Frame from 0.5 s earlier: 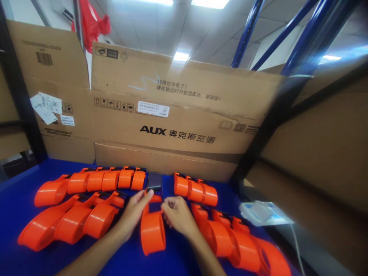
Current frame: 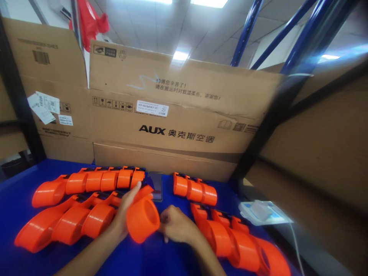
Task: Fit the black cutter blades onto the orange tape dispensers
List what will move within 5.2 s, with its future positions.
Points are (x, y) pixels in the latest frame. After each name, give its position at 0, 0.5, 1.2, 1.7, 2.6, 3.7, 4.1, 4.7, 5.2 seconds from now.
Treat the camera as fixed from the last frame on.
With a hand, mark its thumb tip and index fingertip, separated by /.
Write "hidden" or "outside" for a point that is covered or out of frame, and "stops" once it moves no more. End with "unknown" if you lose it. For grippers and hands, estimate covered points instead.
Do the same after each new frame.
orange tape dispenser: (149, 226) (146, 225) (150, 234) (149, 237) (149, 230) (149, 238) (148, 240) (144, 241) (139, 235)
black cutter holder: (152, 189) (152, 189) (154, 193) (152, 194) (148, 191) (151, 194) (151, 196) (150, 196) (145, 191)
right hand: (158, 225)/(163, 235) (164, 230)/(169, 244) (159, 201)/(158, 191) (158, 204)/(153, 197) (159, 205)/(155, 188) (160, 204)/(158, 193) (160, 207)/(157, 200) (164, 201)/(158, 202) (167, 209)/(166, 213)

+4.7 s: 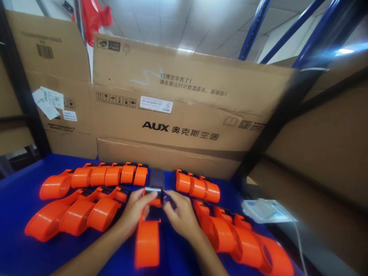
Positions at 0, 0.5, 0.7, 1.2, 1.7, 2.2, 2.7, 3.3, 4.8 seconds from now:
orange tape dispenser: (148, 235) (143, 229) (145, 231) (148, 232) (146, 223) (147, 232) (152, 235) (153, 230) (139, 219)
black cutter holder: (153, 192) (148, 187) (151, 189) (151, 191) (160, 196) hidden hidden hidden hidden
small silver blade: hidden hidden hidden hidden (147, 183) (152, 188) (155, 190) (159, 188) hidden
left hand: (155, 190)/(156, 195) (150, 184)/(152, 194) (154, 187)/(153, 193) (156, 190)/(157, 194) (150, 182)/(150, 191) (155, 189)/(157, 192) (159, 192)/(161, 196) (160, 193)/(160, 193) (146, 181)/(144, 191)
right hand: (167, 197)/(161, 198) (170, 205)/(169, 208) (173, 205)/(172, 202) (160, 199)/(156, 190) (162, 198)/(160, 194) (162, 195)/(160, 197) (162, 191)/(159, 191) (165, 189)/(164, 189) (158, 205)/(157, 206)

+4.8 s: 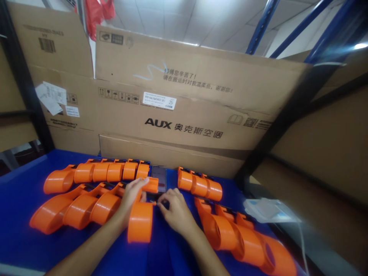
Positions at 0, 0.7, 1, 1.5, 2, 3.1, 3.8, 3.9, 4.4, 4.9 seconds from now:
orange tape dispenser: (141, 215) (156, 204) (156, 202) (178, 178) (174, 181) (176, 179) stops
orange tape dispenser: (185, 179) (185, 179) (185, 179) (185, 179) (185, 179) (189, 178) (191, 173) (191, 172) (165, 182) (154, 203)
black cutter holder: hidden hidden hidden hidden hidden hidden (195, 162) (197, 161) (167, 162) (157, 169)
left hand: (149, 178)/(146, 187) (143, 174)/(144, 175) (139, 173)/(143, 175) (148, 178)/(152, 175) (150, 180)/(154, 182) (146, 178)/(149, 181) (147, 178)/(150, 182) (147, 178)/(150, 181) (148, 176)/(152, 170) (151, 181)/(149, 177)
right hand: (160, 202)/(158, 203) (153, 221)/(154, 190) (151, 226)/(153, 188) (171, 185)/(181, 171) (170, 184)/(176, 173) (188, 186)/(186, 171) (190, 183)/(193, 167) (190, 182)/(195, 167) (165, 197)/(172, 176) (174, 192)/(172, 178)

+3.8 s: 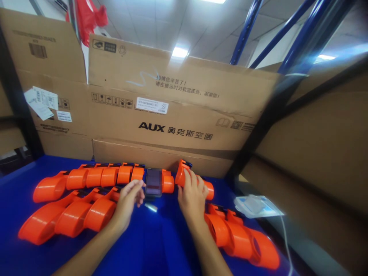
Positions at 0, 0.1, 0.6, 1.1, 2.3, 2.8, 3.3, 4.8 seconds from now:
orange tape dispenser: (183, 174) (184, 173) (158, 184) (148, 205) (151, 220) (148, 222) hidden (147, 229)
black cutter holder: (187, 163) (189, 163) (161, 164) (152, 172) (156, 182) (157, 181) hidden (154, 186)
left hand: (142, 181)/(144, 184) (142, 181)/(144, 184) (142, 179)/(146, 173) (146, 184)/(144, 180) (153, 188)/(155, 180) (151, 186)/(152, 181) unknown
right hand: (183, 184)/(186, 168) (183, 183)/(188, 168) (160, 199)/(165, 177) (168, 193)/(166, 179) (164, 195)/(166, 205) (162, 195)/(165, 202) (153, 210)/(149, 202) (162, 196)/(161, 187)

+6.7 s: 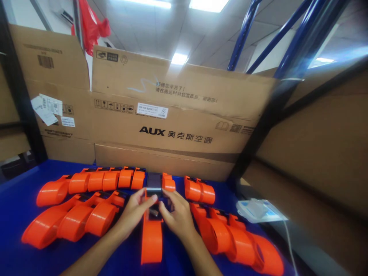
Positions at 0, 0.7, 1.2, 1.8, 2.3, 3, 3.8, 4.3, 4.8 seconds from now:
orange tape dispenser: (152, 234) (142, 236) (145, 235) (144, 236) (147, 236) (139, 225) stops
black cutter holder: (154, 191) (151, 191) (151, 191) (151, 192) (153, 193) (162, 200) (159, 204) stops
left hand: (157, 194)/(156, 193) (153, 192)/(155, 193) (153, 192)/(153, 193) (153, 193)/(153, 194) (155, 195)/(154, 196) (142, 184)/(142, 191) (145, 186)/(144, 191) stops
right hand: (163, 200)/(161, 189) (172, 192)/(166, 192) (167, 201)/(165, 204) (169, 203)/(171, 209) (163, 196)/(161, 190) (167, 200)/(166, 197) (166, 208)/(163, 204) (164, 208)/(159, 200) (165, 208)/(161, 202)

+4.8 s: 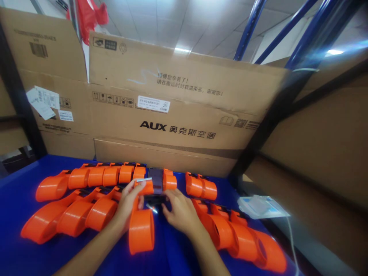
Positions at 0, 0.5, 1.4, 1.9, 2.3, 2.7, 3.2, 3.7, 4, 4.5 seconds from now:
orange tape dispenser: (141, 223) (141, 224) (148, 236) (148, 227) (131, 212) (134, 211) (146, 193) (187, 179) (182, 184) (182, 184)
small silver blade: (144, 179) (144, 179) (155, 189) (161, 184) (170, 186) (160, 197) (144, 216) stops
left hand: (146, 182)/(144, 187) (146, 183)/(145, 186) (160, 194)/(159, 192) (158, 194)/(157, 183) (139, 179)/(136, 188) (138, 178)/(135, 187) (135, 176)/(130, 170) (140, 180)/(143, 177) (141, 181)/(144, 179) (142, 182)/(146, 182)
right hand: (166, 204)/(162, 198) (164, 200)/(162, 198) (162, 191)/(159, 191) (167, 187)/(167, 188) (173, 185)/(172, 189) (152, 206)/(149, 208) (151, 214)/(155, 186) (183, 181)/(192, 172) (180, 186)/(185, 177) (185, 184)/(186, 177)

